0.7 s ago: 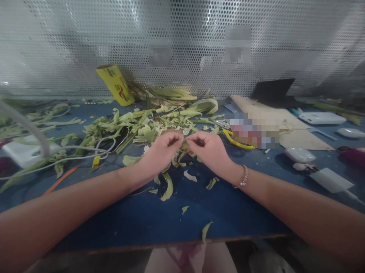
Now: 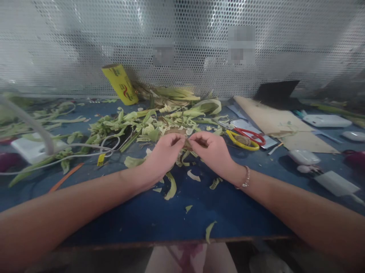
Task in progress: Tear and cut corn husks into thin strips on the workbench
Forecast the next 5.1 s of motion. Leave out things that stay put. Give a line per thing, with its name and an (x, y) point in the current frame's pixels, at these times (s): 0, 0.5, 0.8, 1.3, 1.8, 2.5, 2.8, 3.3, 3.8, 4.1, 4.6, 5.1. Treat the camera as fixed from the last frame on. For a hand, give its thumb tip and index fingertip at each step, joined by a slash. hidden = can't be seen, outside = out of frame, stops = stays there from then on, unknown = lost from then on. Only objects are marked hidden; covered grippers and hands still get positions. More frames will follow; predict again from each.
left hand: (186, 139)/(188, 145) (185, 138)/(186, 142) (185, 139)/(185, 143) (189, 140)/(188, 140) (188, 138)/(188, 143) (187, 138)/(185, 144) (188, 140)/(186, 145) (188, 141)/(188, 145) (194, 141)/(194, 146) (193, 140)/(190, 141) (192, 138)/(191, 146) (191, 141)/(191, 142)

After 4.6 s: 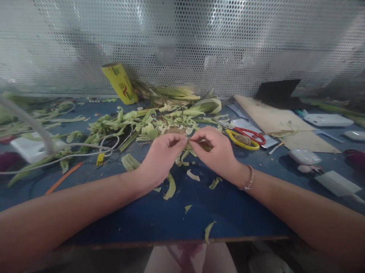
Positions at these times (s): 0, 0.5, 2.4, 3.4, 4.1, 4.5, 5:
long pale green corn husk: (184, 150) (183, 151) (176, 155) (177, 157) (179, 157) stops
right hand: (193, 143)/(192, 143) (193, 144)/(193, 148) (191, 146)/(187, 147) (192, 146)/(185, 147) (195, 143)/(188, 146) (199, 138)/(194, 143) (197, 138)/(195, 144)

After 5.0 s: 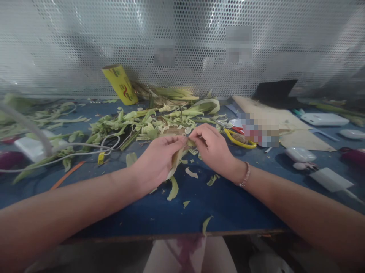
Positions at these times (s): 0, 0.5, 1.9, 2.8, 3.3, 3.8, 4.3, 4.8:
long pale green corn husk: (179, 155) (178, 156) (171, 163) (175, 149) (177, 145) (179, 146) stops
left hand: (190, 138)/(187, 146) (191, 139)/(189, 144) (191, 140)/(189, 142) (186, 135)/(183, 137) (179, 134)/(176, 139) (178, 137)/(175, 145) (180, 132)/(176, 141) (180, 134)/(176, 143)
right hand: (195, 137)/(193, 143) (194, 136)/(193, 142) (194, 137)/(194, 140) (200, 129)/(185, 129) (210, 117)/(190, 141) (195, 139)/(190, 151) (195, 139)/(190, 145) (193, 142)/(201, 149)

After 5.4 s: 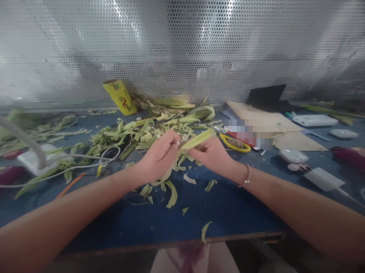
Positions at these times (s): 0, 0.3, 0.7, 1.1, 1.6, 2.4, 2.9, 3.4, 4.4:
long pale green corn husk: (180, 152) (180, 154) (179, 155) (179, 153) (183, 143) (198, 148) (167, 127) (159, 128) (142, 124)
scissors with red and yellow handles: (234, 140) (234, 140) (234, 140) (234, 140) (234, 140) (234, 140) (234, 140) (232, 139) (208, 142)
left hand: (177, 143)/(176, 151) (178, 143)/(176, 151) (181, 142)/(173, 154) (180, 141)/(172, 152) (181, 140)/(179, 132) (188, 135)/(192, 131) (176, 133)/(174, 130) (163, 126)/(156, 135) (159, 124)/(157, 124)
right hand: (187, 150)/(193, 157) (186, 152)/(188, 156) (187, 151)/(198, 158) (182, 151)/(188, 159) (189, 141)/(193, 150) (195, 140)/(191, 141) (230, 129)/(229, 134) (235, 140)/(236, 143) (204, 148)/(205, 135)

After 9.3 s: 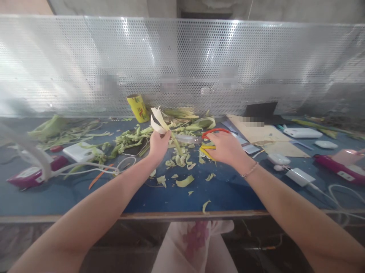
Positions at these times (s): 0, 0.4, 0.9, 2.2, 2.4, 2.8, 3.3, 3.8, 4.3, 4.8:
long pale green corn husk: (164, 127) (163, 127) (164, 126) (197, 128) (204, 132) (201, 130) (189, 138) (209, 137) (180, 146) (191, 133)
scissors with red and yellow handles: (203, 141) (203, 141) (212, 139) (219, 154) stops
left hand: (170, 132)/(169, 133) (168, 131)/(167, 133) (172, 131)/(170, 132) (188, 144)/(187, 149) (188, 146)/(190, 150) (189, 143)/(190, 140) (190, 139)/(190, 146) (194, 149)/(195, 149) (190, 142)/(187, 136) (188, 137)/(191, 131)
right hand: (205, 149)/(207, 138) (207, 146)/(208, 139) (213, 142)/(218, 138) (207, 141)/(206, 136) (203, 138)/(202, 135) (202, 146)/(202, 144) (193, 160)/(182, 159) (200, 140)/(198, 142) (189, 146)/(184, 142) (194, 134)/(193, 139)

